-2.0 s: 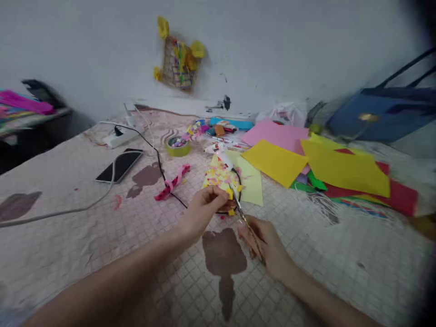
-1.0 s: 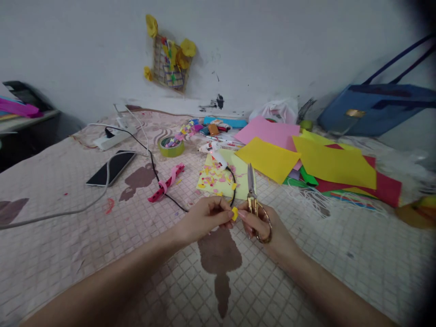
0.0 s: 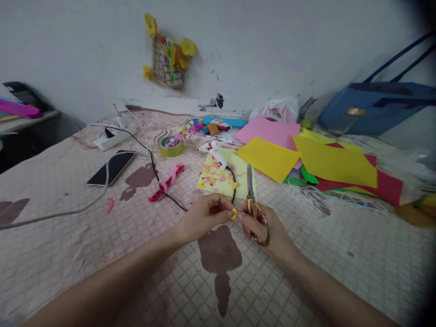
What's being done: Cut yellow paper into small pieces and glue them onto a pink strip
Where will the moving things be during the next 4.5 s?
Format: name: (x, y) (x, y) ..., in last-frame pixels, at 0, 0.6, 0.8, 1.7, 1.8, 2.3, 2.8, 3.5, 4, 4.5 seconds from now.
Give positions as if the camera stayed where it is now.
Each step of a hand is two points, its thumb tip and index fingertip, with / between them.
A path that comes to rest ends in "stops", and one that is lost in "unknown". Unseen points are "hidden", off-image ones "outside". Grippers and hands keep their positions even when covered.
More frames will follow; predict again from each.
gold-handled scissors: (251, 203) (239, 216) (239, 217) (239, 219) (239, 219) (239, 219) (239, 219) (238, 219) (245, 205) (250, 203)
small yellow paper piece: (234, 214) (224, 194) (223, 193) (222, 192) (222, 192) (222, 192) (222, 191) (221, 192) (226, 202) (232, 216)
left hand: (237, 214)/(232, 215) (225, 192)/(221, 197) (224, 191)/(220, 196) (223, 191)/(220, 195) (224, 192)/(220, 195) (224, 192)/(220, 195) (224, 191)/(220, 195) (222, 192)/(218, 195) (229, 203)/(224, 205) (235, 213)/(232, 208)
right hand: (237, 213)/(239, 221) (231, 219)/(237, 236) (230, 219)/(235, 236) (230, 219)/(235, 237) (230, 219)/(238, 237) (231, 219)/(237, 237) (231, 219)/(239, 237) (230, 221)/(239, 239) (239, 206)/(237, 223) (236, 213)/(239, 220)

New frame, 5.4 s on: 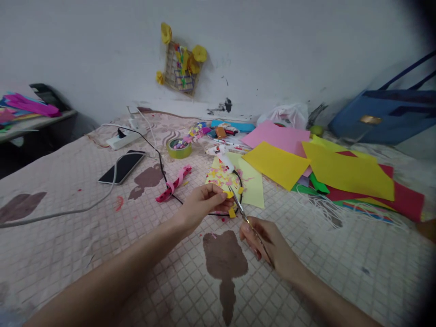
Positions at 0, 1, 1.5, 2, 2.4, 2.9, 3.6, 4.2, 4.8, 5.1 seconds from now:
right hand: (241, 222)/(245, 242) (240, 223)/(249, 243) (239, 225)/(248, 244) (237, 227)/(249, 245) (236, 229)/(250, 244) (239, 226)/(248, 245) (239, 226)/(249, 246) (236, 232)/(250, 250) (238, 228)/(249, 247) (238, 229)/(249, 247)

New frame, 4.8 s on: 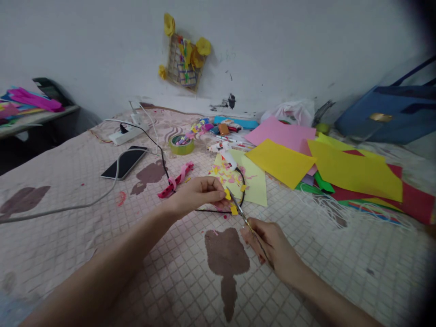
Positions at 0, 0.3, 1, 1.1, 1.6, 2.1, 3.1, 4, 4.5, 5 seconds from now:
gold-handled scissors: (249, 225) (248, 225) (248, 225) (248, 225) (252, 228) (252, 229) (250, 217) (255, 210) (250, 219) (250, 220)
small yellow paper piece: (228, 194) (227, 195) (223, 197) (223, 198) (222, 202) (222, 203) (232, 234) (233, 201) (232, 193) (233, 193)
left hand: (228, 196)/(223, 197) (227, 194)/(223, 195) (223, 197)/(220, 198) (223, 199)/(220, 199) (222, 204)/(218, 202) (222, 205)/(218, 203) (237, 235)/(232, 234) (238, 202)/(233, 205) (235, 194)/(231, 198) (236, 194)/(231, 198)
right hand: (240, 226)/(251, 245) (240, 226)/(251, 245) (242, 227)/(249, 247) (244, 226)/(248, 249) (247, 230)/(257, 251) (245, 231)/(257, 250) (236, 232)/(237, 233) (249, 212)/(245, 229) (244, 219)/(248, 239) (244, 221)/(250, 240)

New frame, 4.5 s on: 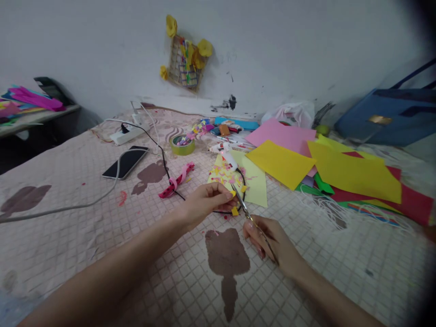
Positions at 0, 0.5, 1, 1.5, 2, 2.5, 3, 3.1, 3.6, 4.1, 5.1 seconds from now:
gold-handled scissors: (251, 220) (251, 220) (250, 220) (251, 220) (253, 225) (254, 229) (255, 230) (255, 230) (255, 229) (256, 214) (251, 221)
small yellow paper piece: (233, 193) (234, 194) (234, 193) (232, 195) (229, 200) (227, 204) (226, 206) (226, 206) (226, 207) (236, 203) (236, 195)
left hand: (236, 195)/(231, 199) (237, 195)/(232, 199) (237, 195)/(232, 198) (235, 198)/(231, 200) (229, 202)/(226, 202) (226, 208)/(224, 207) (227, 209)/(225, 210) (227, 210)/(225, 210) (227, 209)/(224, 209) (240, 206)/(234, 207) (238, 196)/(233, 202)
right hand: (244, 219)/(249, 240) (245, 222)/(250, 241) (244, 220)/(251, 241) (244, 224)/(256, 243) (243, 232)/(262, 247) (252, 233)/(260, 255) (251, 233)/(266, 253) (252, 232)/(268, 252) (251, 235)/(269, 252) (255, 216)/(250, 236) (245, 222)/(248, 242)

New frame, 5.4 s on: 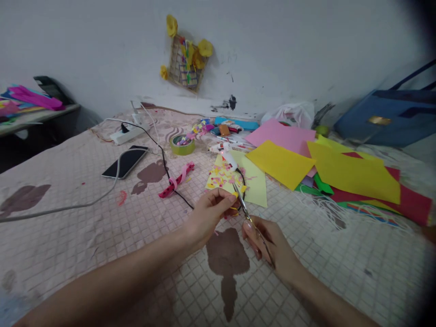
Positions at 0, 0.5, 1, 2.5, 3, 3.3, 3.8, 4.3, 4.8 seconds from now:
gold-handled scissors: (249, 221) (248, 221) (248, 219) (251, 218) (256, 221) (257, 212) (265, 208) (261, 208) (254, 212)
small yellow paper piece: (236, 195) (235, 195) (235, 195) (236, 194) (236, 198) (238, 204) (242, 215) (243, 222) (246, 230)
left hand: (238, 196)/(234, 201) (237, 197)/(234, 202) (236, 196)/(234, 202) (238, 196)/(234, 200) (239, 200)/(233, 203) (239, 205)/(235, 208) (245, 217)/(238, 218) (245, 214)/(240, 222) (249, 232)/(249, 230)
right hand: (243, 220)/(246, 241) (241, 221)/(244, 240) (243, 219)/(248, 240) (248, 221)/(250, 241) (252, 224)/(258, 244) (254, 217)/(254, 236) (246, 219)/(246, 220) (249, 220)/(249, 225) (248, 228)/(258, 238)

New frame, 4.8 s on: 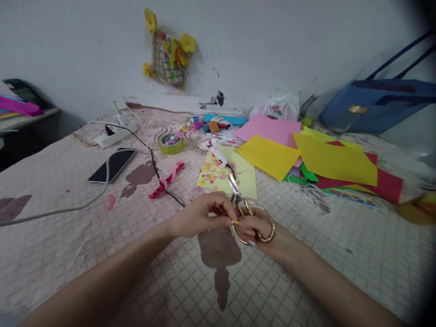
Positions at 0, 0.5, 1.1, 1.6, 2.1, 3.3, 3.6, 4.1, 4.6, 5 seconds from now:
gold-handled scissors: (242, 204) (249, 201) (251, 200) (240, 212) stops
small yellow paper piece: (235, 223) (232, 215) (233, 216) (223, 191) stops
left hand: (237, 224)/(237, 223) (236, 220)/(232, 217) (236, 213)/(229, 219) (225, 191)/(221, 196) stops
right hand: (237, 221)/(247, 229) (236, 212)/(240, 221) (237, 210)/(241, 220) (235, 214)/(235, 233) (233, 216)/(239, 235) stops

